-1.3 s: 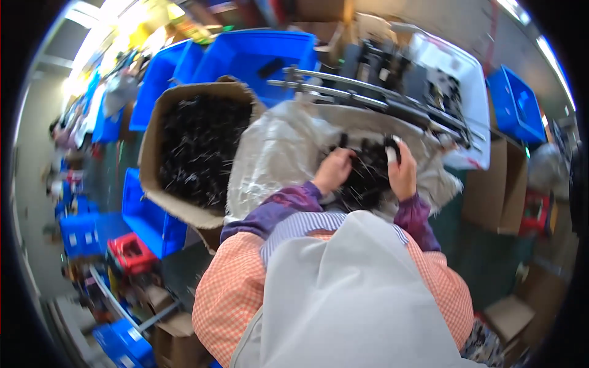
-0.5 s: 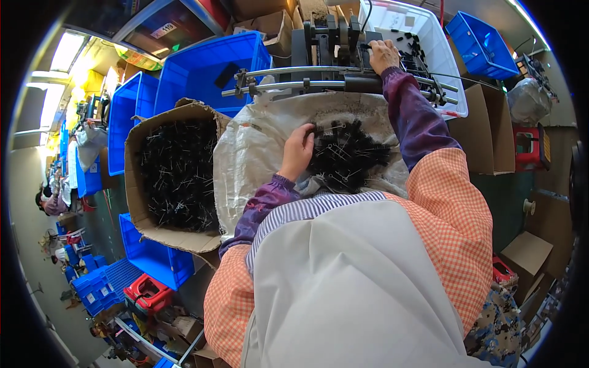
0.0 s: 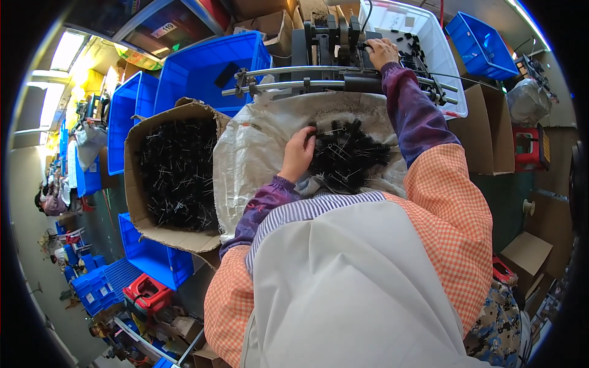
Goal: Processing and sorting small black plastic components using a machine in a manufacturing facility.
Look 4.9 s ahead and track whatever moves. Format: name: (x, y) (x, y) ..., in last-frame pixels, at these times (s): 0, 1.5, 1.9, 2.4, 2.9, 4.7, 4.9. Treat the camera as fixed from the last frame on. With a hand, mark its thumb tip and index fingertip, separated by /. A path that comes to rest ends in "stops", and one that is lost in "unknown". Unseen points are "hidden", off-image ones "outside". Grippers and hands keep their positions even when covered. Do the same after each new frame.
small black bristle brush: (364, 46) (368, 48) (401, 34) hidden hidden hidden hidden
small black bristle brush: (313, 128) (315, 129) (329, 116) (372, 52) (364, 46) hidden hidden
left hand: (313, 138)/(313, 129) (311, 134)/(310, 126) (325, 120)/(326, 109) (342, 121)/(336, 105) (336, 135)/(332, 128) (275, 165)/(268, 160) (279, 171)/(273, 165)
right hand: (368, 48)/(367, 42) (379, 52)/(381, 49) (408, 46)/(410, 40) (374, 56)/(373, 50) (369, 49)/(367, 43) (380, 53)/(378, 44) (381, 53)/(382, 45)

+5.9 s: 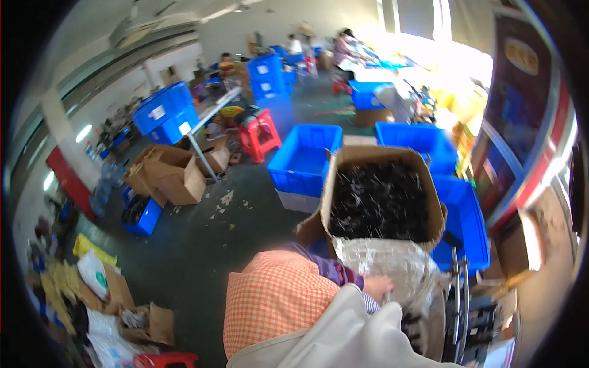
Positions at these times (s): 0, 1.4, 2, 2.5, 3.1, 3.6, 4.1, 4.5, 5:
small black bristle brush: hidden (411, 318) (418, 320) (416, 332) (406, 329) outside outside outside outside
left hand: (384, 298)/(391, 292) (412, 315)/(413, 319) (422, 311)/(424, 312) (407, 331)/(419, 327) (390, 332)/(395, 327) (397, 326)/(404, 330) (389, 336)/(402, 335) (375, 342)/(399, 337) (373, 338)/(397, 338)
right hand: (470, 366)/(474, 367) outside (422, 330)/(430, 325) (412, 340)/(417, 337) (404, 335)/(410, 331) outside outside outside outside

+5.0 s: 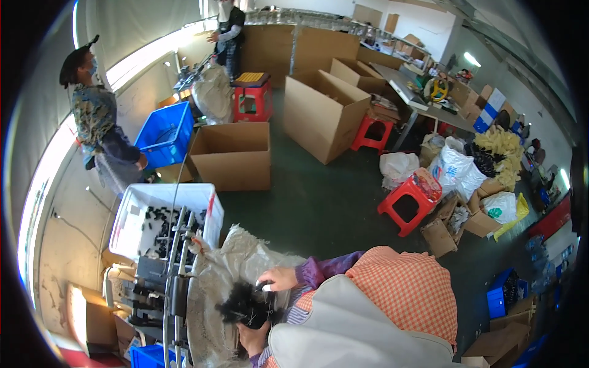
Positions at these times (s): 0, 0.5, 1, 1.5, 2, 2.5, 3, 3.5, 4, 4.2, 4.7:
small black bristle brush: (264, 285) (238, 277) (156, 268) (150, 274) (151, 275) (152, 271) (153, 285) (153, 264) (146, 253) (144, 244) hidden
small black bristle brush: hidden hidden hidden hidden (213, 335) (215, 332) (218, 331) (210, 331) (214, 332) (214, 330) (202, 323)
left hand: (265, 324)/(239, 321) (262, 323)/(242, 317) (239, 343)/(223, 334) (221, 351)/(208, 337) (219, 342)/(208, 334) (221, 337)/(209, 332) (222, 337)/(213, 331) (212, 338)/(206, 335) (216, 338)/(209, 336) (215, 337)/(209, 334) (207, 329)/(194, 327)
right hand: (267, 289)/(260, 285) (241, 277)/(232, 276) (159, 270)/(153, 266) (153, 272)/(148, 270) (153, 272)/(148, 271) (155, 267)/(151, 262) (154, 288)/(152, 280) (157, 267)/(154, 262) (155, 260)/(155, 261) (151, 238)/(149, 237) (206, 318)/(200, 321)

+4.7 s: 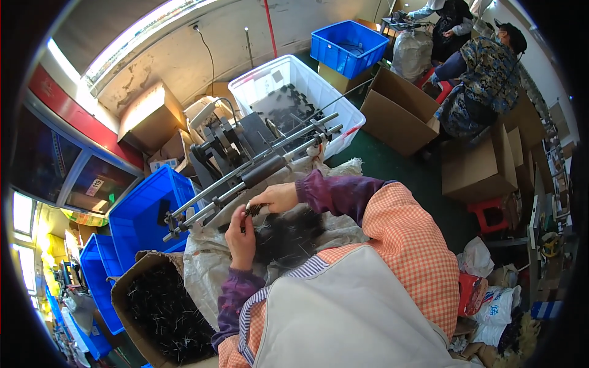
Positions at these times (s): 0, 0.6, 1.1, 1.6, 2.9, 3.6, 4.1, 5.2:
small black bristle brush: (253, 210) (250, 131) (246, 135) (255, 125) hidden hidden hidden hidden
left hand: (252, 218)/(243, 207) (261, 241)/(254, 233) (251, 227)/(248, 226) (259, 231)/(252, 233) (233, 253)/(235, 260) (234, 251)/(237, 258) stops
right hand: (262, 210)/(252, 206) (254, 132)/(253, 127) (253, 135)/(249, 131) (258, 130)/(257, 127) (283, 192)/(280, 182) (288, 194)/(285, 184) (285, 197)/(282, 187) (284, 196)/(280, 187)

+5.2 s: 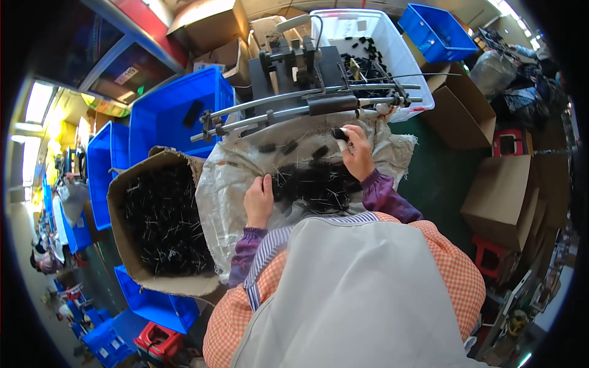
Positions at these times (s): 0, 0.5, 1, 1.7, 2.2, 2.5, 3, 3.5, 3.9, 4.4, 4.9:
small black bristle brush: (340, 134) (317, 135) (318, 140) (315, 141) (315, 142) (315, 142) (307, 142) (306, 145) (286, 161) hidden hidden
left hand: (267, 177)/(265, 186) (259, 186)/(258, 194) (264, 185)/(261, 193) (265, 185)/(263, 193) (266, 185)/(264, 192) (267, 184)/(264, 192) (260, 190)/(258, 197) (260, 189)/(259, 198) (271, 186)/(254, 176) (285, 175)/(283, 173) (286, 181)/(285, 180)
right hand: (341, 143)/(341, 132) (320, 141)/(318, 130) (321, 146)/(318, 135) (316, 147)/(314, 137) unknown

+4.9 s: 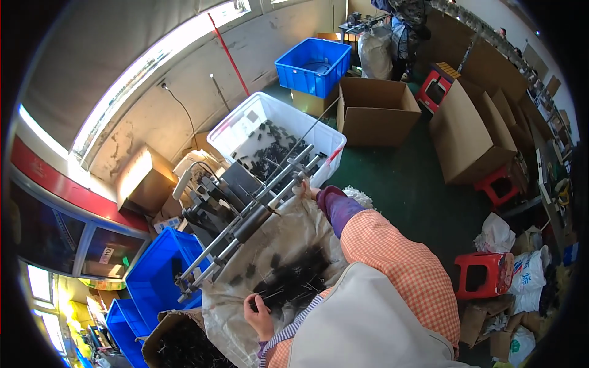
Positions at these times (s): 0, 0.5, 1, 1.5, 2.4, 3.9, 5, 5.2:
right hand: (297, 194)/(294, 190) (308, 204)/(305, 200) (297, 204)/(293, 200) (290, 205)/(285, 202) (314, 223)/(314, 211) stops

